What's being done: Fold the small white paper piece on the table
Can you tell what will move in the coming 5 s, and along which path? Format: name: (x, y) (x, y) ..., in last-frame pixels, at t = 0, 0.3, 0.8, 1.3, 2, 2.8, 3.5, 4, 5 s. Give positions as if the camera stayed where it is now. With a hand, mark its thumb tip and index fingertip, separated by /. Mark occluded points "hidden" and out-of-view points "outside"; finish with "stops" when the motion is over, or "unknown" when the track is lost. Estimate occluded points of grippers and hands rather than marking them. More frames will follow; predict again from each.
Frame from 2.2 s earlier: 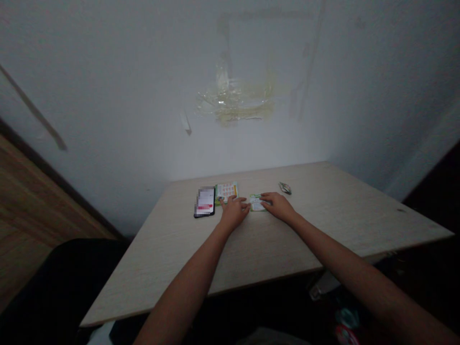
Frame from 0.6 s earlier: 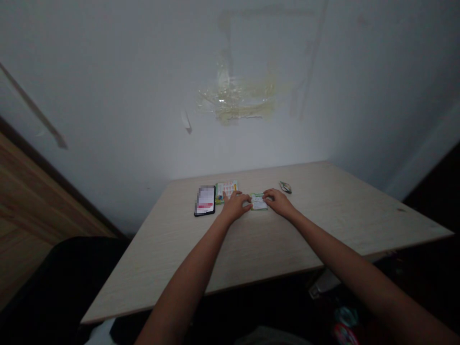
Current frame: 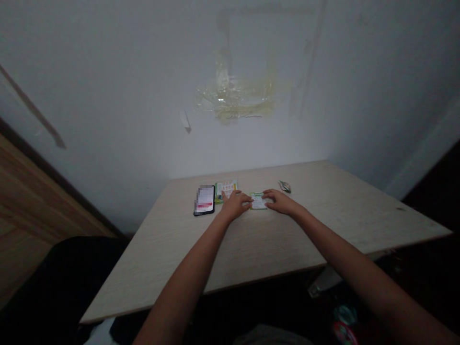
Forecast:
right hand: (266, 205)/(261, 199) (267, 208)/(261, 199) (267, 201)/(261, 199) (267, 202)/(262, 198) (267, 208)/(262, 198) (266, 205)/(265, 205) (264, 197)/(262, 198) stops

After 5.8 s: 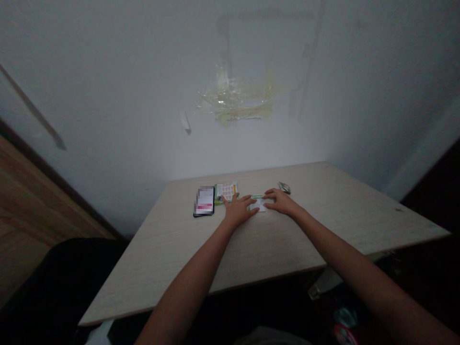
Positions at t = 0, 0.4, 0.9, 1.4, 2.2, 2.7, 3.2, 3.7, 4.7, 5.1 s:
right hand: (265, 205)/(262, 199) (265, 210)/(262, 199) (266, 206)/(264, 205) (265, 202)/(263, 201) (262, 196)/(259, 195) (262, 198)/(261, 196) (263, 200)/(261, 196) (262, 202)/(261, 197) (265, 211)/(261, 199) (265, 210)/(261, 200)

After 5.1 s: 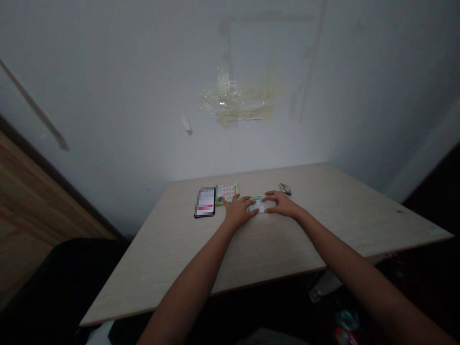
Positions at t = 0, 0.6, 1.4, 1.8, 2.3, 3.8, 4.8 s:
right hand: (266, 211)/(262, 201) (266, 204)/(264, 204) (263, 197)/(261, 197) (263, 197)/(261, 195) (263, 200)/(262, 198) (266, 212)/(262, 202) (264, 200)/(262, 200)

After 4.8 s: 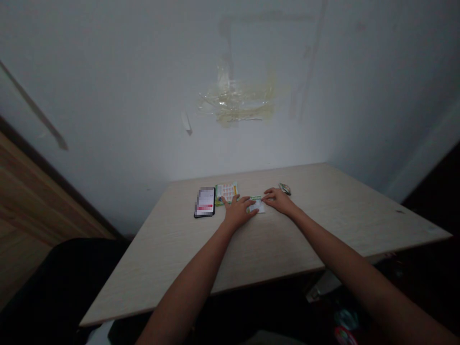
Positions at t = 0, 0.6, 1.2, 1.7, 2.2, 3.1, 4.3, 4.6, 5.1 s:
right hand: (264, 200)/(262, 200) (263, 198)/(261, 196) (262, 200)/(261, 197) (264, 205)/(261, 198) (266, 212)/(262, 199) (265, 203)/(264, 203) (262, 202)/(260, 196) (262, 211)/(257, 204) (260, 212)/(256, 208)

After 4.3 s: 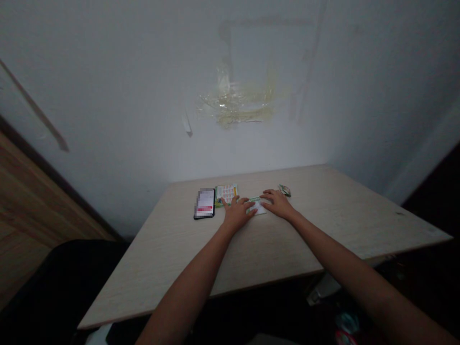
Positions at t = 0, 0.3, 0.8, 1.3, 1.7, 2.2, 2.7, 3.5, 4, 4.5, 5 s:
left hand: (257, 211)/(256, 204) (254, 210)/(254, 204) (254, 211)/(252, 204) (255, 218)/(253, 207) (255, 216)/(253, 207) (255, 210)/(253, 208) (253, 212)/(243, 196) (254, 215)/(251, 206) (254, 210)/(252, 208) (253, 205)/(252, 199) (254, 206)/(253, 207)
right hand: (262, 203)/(260, 198) (261, 213)/(257, 206) (260, 213)/(256, 210) (260, 215)/(256, 208) (261, 214)/(257, 209) (258, 210)/(256, 208) (266, 204)/(255, 195) (265, 213)/(259, 206) (263, 207)/(260, 207) (263, 201)/(262, 201) (261, 203)/(260, 200)

